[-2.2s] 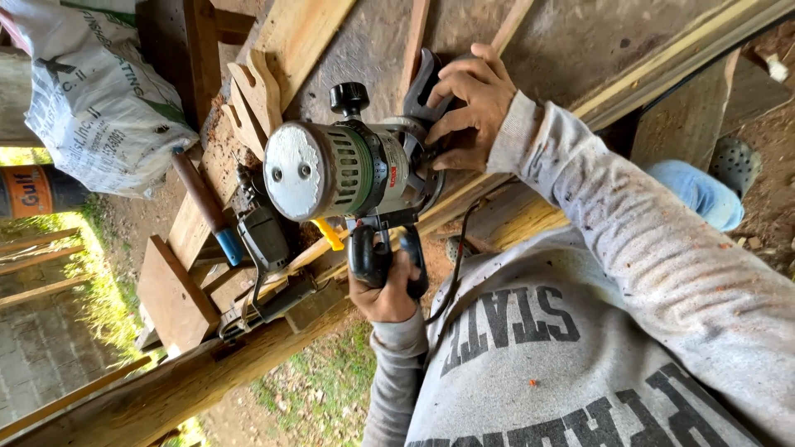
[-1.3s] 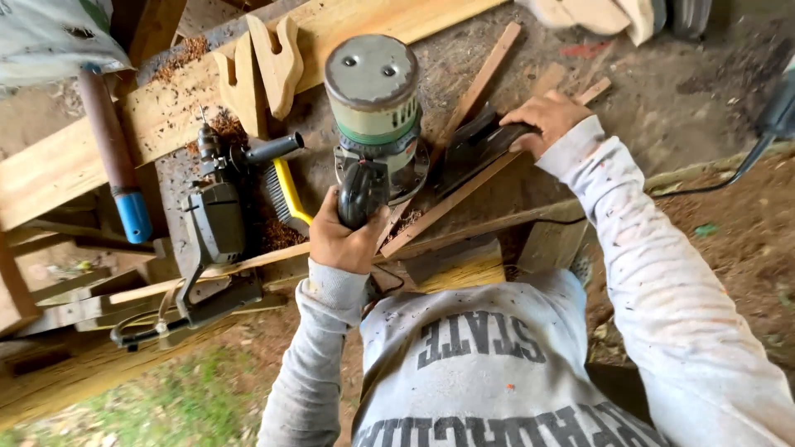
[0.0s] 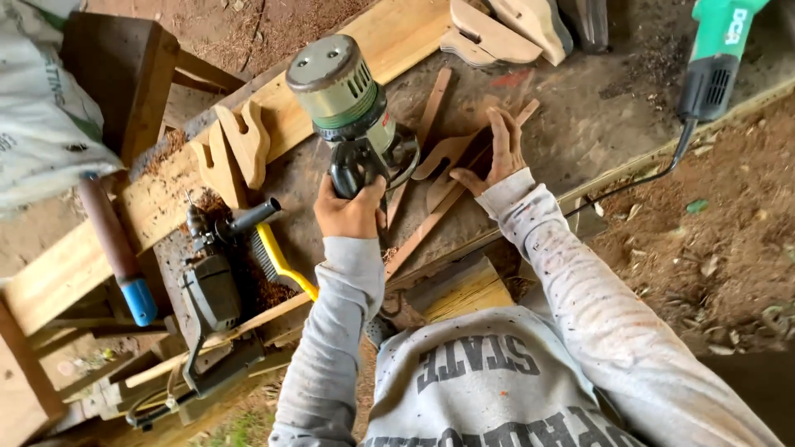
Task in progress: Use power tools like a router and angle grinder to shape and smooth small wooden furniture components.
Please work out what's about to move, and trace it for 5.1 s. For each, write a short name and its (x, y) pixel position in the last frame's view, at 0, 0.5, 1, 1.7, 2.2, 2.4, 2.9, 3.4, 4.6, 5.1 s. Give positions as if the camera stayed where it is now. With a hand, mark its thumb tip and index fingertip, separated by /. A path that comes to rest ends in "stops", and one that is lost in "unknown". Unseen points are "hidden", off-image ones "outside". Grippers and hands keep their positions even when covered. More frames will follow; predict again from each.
green and silver router: (352, 118) (415, 111) (436, 112) (443, 110) (452, 102) (455, 102) (472, 104) (466, 106) (440, 110) (428, 116)
slotted wooden piece with dark face: (452, 161) (479, 151) hidden hidden hidden hidden hidden hidden hidden hidden
left hand: (378, 182)/(362, 183) (424, 194)/(411, 182) (429, 200)/(423, 189) (422, 202)/(420, 187) (419, 197)/(418, 184) (422, 197)/(422, 185) (429, 197)/(430, 179) (429, 199)/(429, 181) (410, 210)/(410, 191) (409, 216)/(408, 198)
right hand: (447, 172)/(490, 109) (445, 181)/(519, 106) (477, 149)/(484, 133) (489, 156)/(493, 141) (489, 145)/(498, 136) (494, 145)/(504, 137) (511, 156)/(521, 150) (507, 157)/(516, 152) (480, 165)/(495, 152) (477, 169)/(487, 145)

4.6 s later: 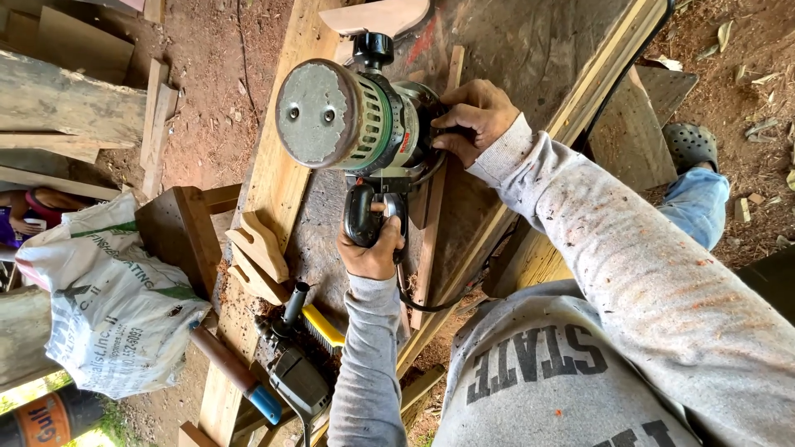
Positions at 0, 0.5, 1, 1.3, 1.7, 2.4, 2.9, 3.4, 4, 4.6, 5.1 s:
green and silver router: (364, 127) (359, 138) (353, 148) (353, 158) (354, 169) (357, 189) (357, 193) (358, 195) (357, 188) (278, 195) (267, 191)
left hand: (393, 225)/(381, 209) (396, 230)/(383, 215) (398, 234)/(382, 221) (401, 241)/(386, 229) (402, 252)/(387, 238) (415, 261)/(397, 251) (426, 258)/(410, 247) (434, 256)/(413, 247) (423, 249)/(396, 242) (301, 246)/(288, 234) (281, 216)/(271, 217)
right hand: (437, 148)/(440, 129) (438, 152)/(431, 127) (435, 162)/(424, 127) (435, 169)/(422, 133) (438, 178)/(423, 144) (442, 184)/(421, 151) (443, 182)/(418, 147) (440, 182)/(417, 145) (448, 192)/(418, 131) (426, 202)/(402, 133) (428, 194)/(411, 149)

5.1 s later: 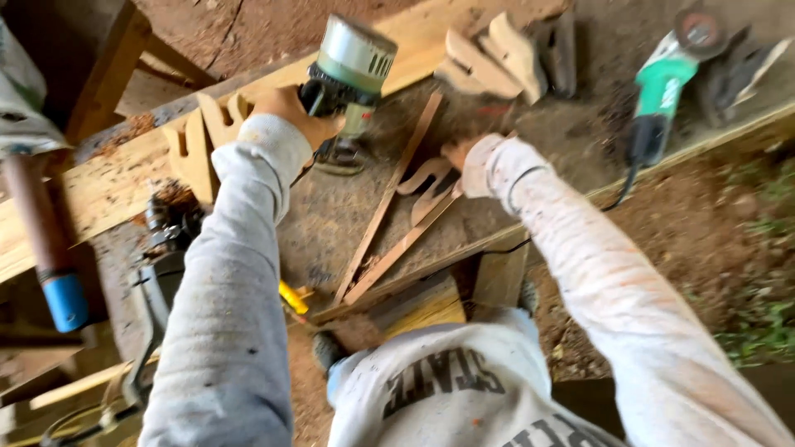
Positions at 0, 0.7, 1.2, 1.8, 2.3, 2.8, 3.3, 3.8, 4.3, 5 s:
green and silver router: (348, 93) (351, 72) (356, 66) (365, 77) (369, 73) (366, 95) (354, 93) (359, 103) (357, 88) (349, 101)
slotted wooden piece with dark face: (431, 186) (514, 144) (577, 145) (618, 166) (659, 181) (769, 32) (749, 46) (782, 45) stops
slotted wooden piece with dark face: (518, 56) (518, 56) (518, 56) (518, 56) (518, 56) (518, 56) (518, 56) (518, 56) (513, 43) (435, 167)
left hand: (349, 127)/(317, 119) (338, 99)/(314, 92) (338, 88)/(328, 84) (341, 96)/(334, 91) (349, 98)/(336, 88) (351, 123)/(338, 116) (334, 127)/(312, 118) (339, 144)/(313, 131) (348, 136)/(325, 120) (336, 150)/(326, 133)
right hand: (454, 199)/(453, 155) (525, 161)/(530, 132) (569, 176)/(604, 143) (571, 202)/(628, 170) (629, 186)/(669, 184) (727, 77)/outside (695, 93)/(781, 53) (758, 85)/outside (512, 72)/(533, 47) (452, 175)/(452, 135)

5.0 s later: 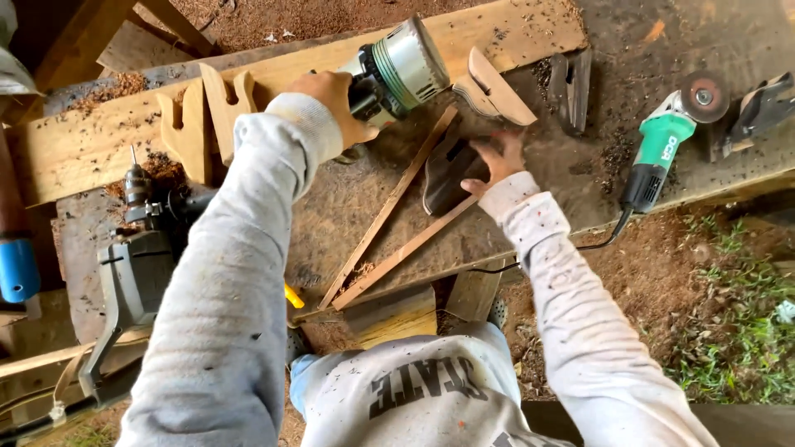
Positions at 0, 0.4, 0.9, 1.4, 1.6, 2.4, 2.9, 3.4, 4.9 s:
green and silver router: (385, 84) (388, 81) (366, 116) (393, 143) (409, 149) (415, 152) (421, 148) (426, 144) (425, 152)
slotted wooden piece with dark face: (450, 174) (439, 195) (428, 203) (445, 186) stops
left hand: (360, 138)/(348, 116) (368, 141)/(351, 109) (388, 169)/(372, 172) (407, 217)/(393, 208) (419, 226)/(403, 224) (402, 235)/(400, 226) (400, 234)/(397, 216) (403, 230)/(404, 220) (405, 236)/(405, 226)
right hand: (465, 185)/(470, 142) (436, 204)/(455, 164) (420, 227)/(459, 164) (431, 210)/(467, 163) (437, 211)/(468, 158) (449, 189)/(453, 169) (456, 187)/(464, 178) (463, 187)/(467, 175) (457, 188)/(460, 179)

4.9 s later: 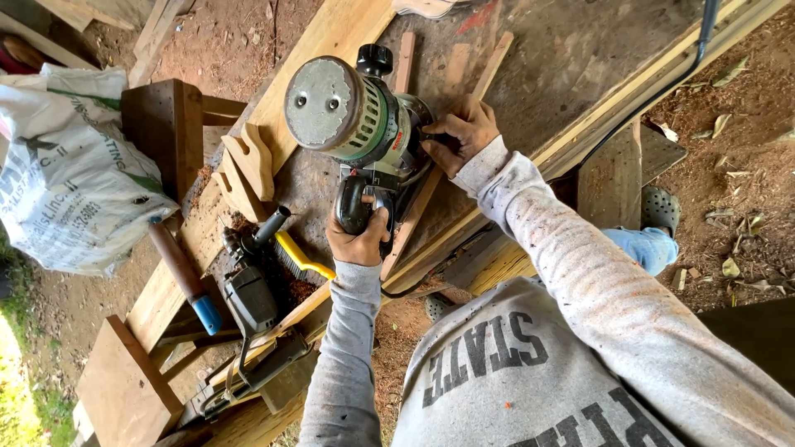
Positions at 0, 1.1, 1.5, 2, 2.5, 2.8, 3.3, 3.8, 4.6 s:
green and silver router: (360, 127) (362, 167) (364, 185) (362, 199) (370, 217) (373, 223) (376, 227) (373, 231) (299, 157)
slotted wooden piece with dark face: (424, 140) (424, 140) (424, 140) (424, 140) (424, 140) (424, 140) (424, 140) (424, 140) (402, 188)
left hand: (381, 211)/(373, 203) (398, 251)/(383, 238) (406, 267)/(390, 253) (421, 273)/(404, 263) (441, 277)/(423, 274) (449, 278)/(430, 272) (454, 281)/(435, 275) (448, 285)/(424, 277) (318, 201)/(299, 194)
right hand: (422, 140)/(424, 128) (430, 173)/(432, 160) (436, 187)/(436, 171) (432, 186)/(431, 169) (432, 193)/(426, 174) (434, 195)/(429, 175) (438, 198)/(431, 178) (434, 203)/(431, 183) (410, 190)/(404, 156)

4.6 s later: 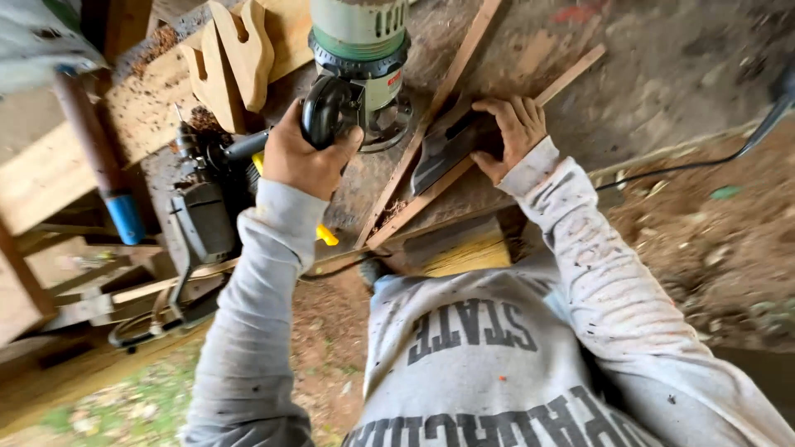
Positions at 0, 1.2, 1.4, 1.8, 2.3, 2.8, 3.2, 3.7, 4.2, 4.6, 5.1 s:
green and silver router: (360, 68) (341, 75) (327, 64) (304, 78) (403, 69) (413, 73) outside (408, 25) (456, 73) (468, 83) (465, 93)
slotted wooden piece with dark face: (447, 143) (473, 116) (459, 115) (457, 122) (457, 122) hidden hidden hidden hidden hidden hidden
left hand: (367, 134)/(344, 117) (354, 144)/(330, 123) (351, 145)/(327, 126) (328, 154)/(308, 144) (416, 160)/(398, 158) (410, 173)/(401, 158) (475, 156)/(494, 154) (600, 230)/(598, 207) (428, 180)/(422, 162) (426, 190)/(424, 176) (420, 186)/(416, 175)
right hand: (466, 152)/(474, 110) (455, 117)/(454, 96) (433, 129)/(435, 81) (483, 145)/(513, 105) (481, 145)/(527, 97) (463, 140)/(491, 84) (417, 59)/(446, 3) (431, 62)/(465, 17) (517, 137)/(533, 119) (519, 138)/(534, 128) (525, 146)/(533, 137)

